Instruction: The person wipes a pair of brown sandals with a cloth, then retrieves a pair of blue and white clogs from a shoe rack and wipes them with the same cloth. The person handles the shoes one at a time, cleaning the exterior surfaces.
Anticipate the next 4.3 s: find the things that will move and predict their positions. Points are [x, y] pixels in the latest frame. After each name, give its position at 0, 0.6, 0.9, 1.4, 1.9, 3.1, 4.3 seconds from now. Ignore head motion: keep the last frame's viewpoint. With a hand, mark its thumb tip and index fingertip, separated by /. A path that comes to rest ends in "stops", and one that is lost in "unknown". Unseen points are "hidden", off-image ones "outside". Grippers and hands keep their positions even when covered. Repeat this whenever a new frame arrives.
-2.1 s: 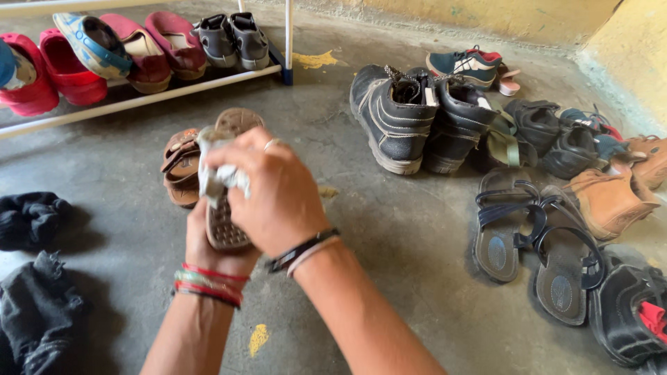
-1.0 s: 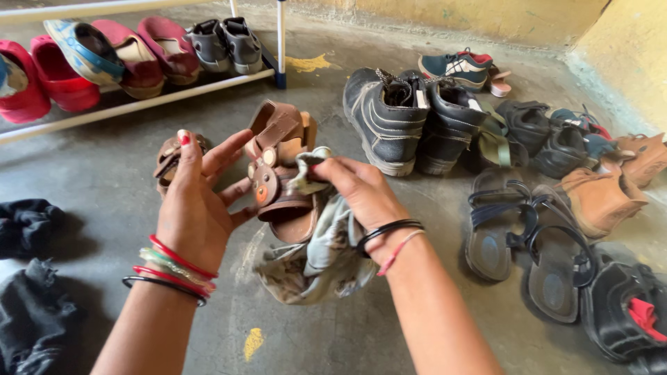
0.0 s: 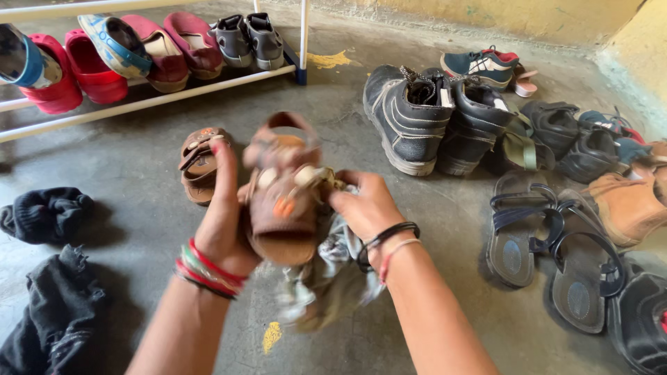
brown bear sandal: [283, 190] [227, 141] [206, 156] [229, 159] [225, 168] [243, 167] [231, 153]
pale grey cloth: [325, 266] [245, 165] [282, 226] [226, 214] [288, 177] [328, 156] [278, 199]
left hand: [220, 146]/[294, 152] [190, 148]/[244, 131] [144, 141]/[194, 117] [177, 159]/[219, 141] [164, 160]/[210, 135] [213, 157]/[244, 136] [170, 151]/[209, 132]
right hand: [323, 182]/[319, 180] [267, 197]/[235, 158] [286, 218]/[264, 203] [247, 231]/[224, 199] [304, 190]/[279, 172] [350, 148]/[327, 112] [279, 200]/[275, 184]

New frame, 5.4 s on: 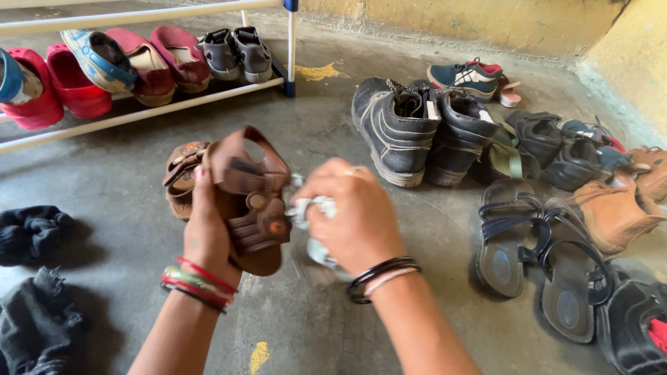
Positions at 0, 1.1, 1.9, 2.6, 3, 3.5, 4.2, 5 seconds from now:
brown bear sandal: [248, 200] [297, 260] [297, 260] [297, 260] [297, 260] [288, 261] [298, 189] [306, 185]
brown bear sandal: [184, 179] [184, 179] [184, 179] [197, 162] [196, 180] [207, 194] [221, 202] [265, 191]
pale grey cloth: [313, 224] [343, 187] [335, 180] [375, 297] [370, 285] [361, 287] [349, 254] [328, 258]
left hand: [200, 166]/[234, 160] [225, 91]/[311, 111] [292, 104]/[351, 143] [242, 208]/[214, 166] [215, 215]/[190, 194] [220, 227]/[201, 214] [236, 237]/[221, 221] [290, 229]/[269, 191]
right hand: [313, 205]/[298, 201] [347, 154]/[336, 142] [328, 155]/[341, 144] [354, 280]/[357, 264] [362, 257]/[364, 213] [341, 261]/[340, 221] [339, 223]/[347, 174] [317, 225]/[337, 195]

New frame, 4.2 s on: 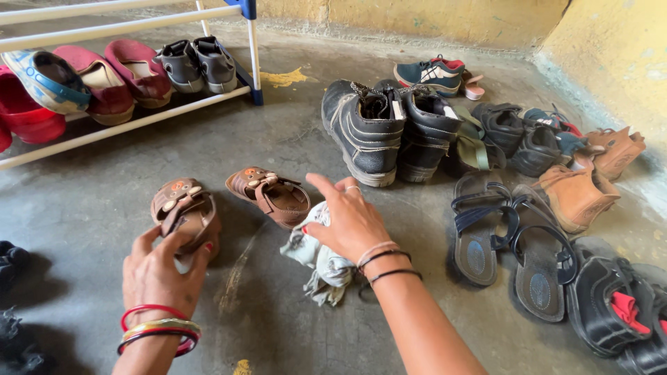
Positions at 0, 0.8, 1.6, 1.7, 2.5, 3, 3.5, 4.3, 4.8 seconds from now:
brown bear sandal: [269, 196] [281, 190] [331, 178] [328, 181] [358, 172] stops
brown bear sandal: [188, 217] [236, 200] [299, 177] [294, 179] [307, 166] stops
pale grey cloth: [321, 258] [301, 264] [343, 249] [340, 248] [129, 131] [47, 134] [16, 156] outside [31, 115]
blue and white clog: [48, 81] [48, 81] [48, 81] [48, 81] [48, 81] [48, 81] [48, 81] [45, 57] [62, 56]
left hand: [204, 252]/[188, 236] [260, 238]/[235, 201] [330, 219]/[306, 176] [328, 221]/[298, 176] [99, 74]/[151, 83] [27, 100]/[49, 114] outside outside outside
right hand: [308, 228]/[313, 178] [288, 232]/[306, 200] [347, 210]/[368, 174] [345, 210]/[370, 172] [118, 96]/[112, 55] outside/[22, 103] outside/[2, 67] outside [4, 92]/[27, 62]

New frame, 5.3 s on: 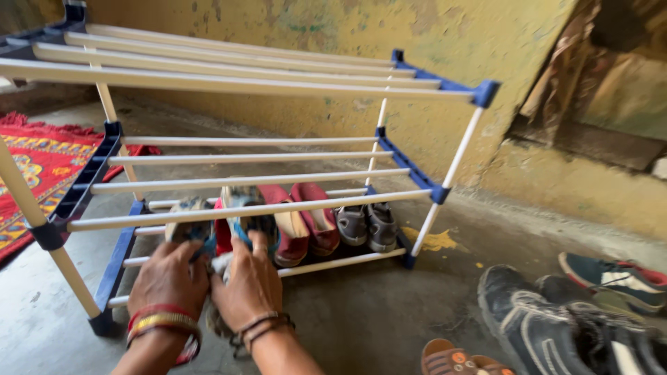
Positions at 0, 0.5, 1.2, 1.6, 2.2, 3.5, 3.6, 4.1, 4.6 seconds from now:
pale grey cloth: [219, 286] outside outside outside outside outside outside outside outside
blue and white clog: [191, 224] [293, 350] outside outside outside stops
blue and white clog: [248, 217] [344, 338] outside outside outside outside outside outside outside
left hand: [205, 254]/[201, 244] outside outside outside outside outside outside outside outside
right hand: [213, 273]/[233, 239] outside outside outside outside outside outside outside outside

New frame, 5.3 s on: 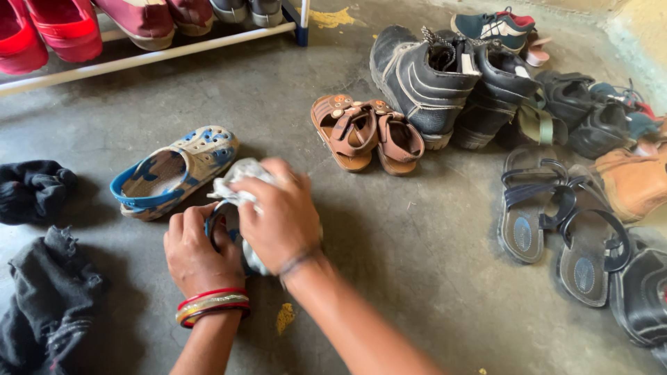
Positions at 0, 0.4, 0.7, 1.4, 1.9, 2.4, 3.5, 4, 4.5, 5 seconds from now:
pale grey cloth: [242, 187] [246, 161] [257, 203] [256, 191] [269, 197] [240, 143] [275, 219] [253, 158] [255, 143] [265, 238]
blue and white clog: [231, 221] [240, 223] [236, 217] [224, 220] [240, 210] [240, 214] [242, 204] [239, 214] [244, 211] [244, 202]
right hand: [245, 201]/[236, 186] [237, 167]/[249, 149] [241, 194]/[243, 176] [230, 236]/[255, 198] [263, 195]/[275, 184] [226, 138]/[231, 139] [261, 224]/[272, 200] [241, 169]/[245, 147] [247, 153]/[253, 136] [256, 235]/[273, 217]

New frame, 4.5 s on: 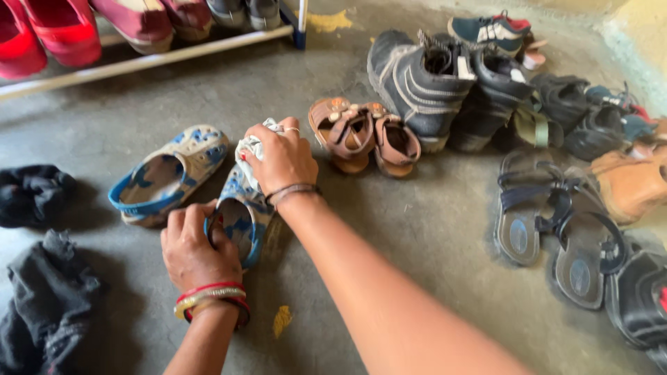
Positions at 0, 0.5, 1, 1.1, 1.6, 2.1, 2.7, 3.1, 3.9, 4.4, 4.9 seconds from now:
pale grey cloth: [253, 146] [263, 240] [307, 221] [306, 218] [279, 237] [242, 183] [256, 214] [266, 260] [266, 249] [258, 230] [258, 203]
blue and white clog: [242, 214] [242, 204] [240, 211] [236, 215] [220, 207] [230, 221] [223, 219] [219, 213] [225, 213] [214, 212] [225, 224]
left hand: [216, 229]/[216, 208] [217, 227]/[212, 209] [209, 204]/[223, 179] [214, 200]/[234, 179] [204, 190]/[175, 165] [188, 198]/[198, 168] [188, 204]/[196, 170] [189, 202]/[198, 174] [183, 198]/[199, 172] [180, 201]/[195, 175] [180, 204]/[195, 177]
right hand: [245, 156]/[251, 139] [254, 237]/[271, 219] [299, 199]/[314, 188] [299, 197]/[315, 183] [269, 222]/[283, 204] [227, 167]/[245, 155] [247, 196]/[253, 182] [259, 271]/[266, 242] [258, 270]/[258, 239] [250, 228]/[264, 207] [250, 197]/[263, 183]

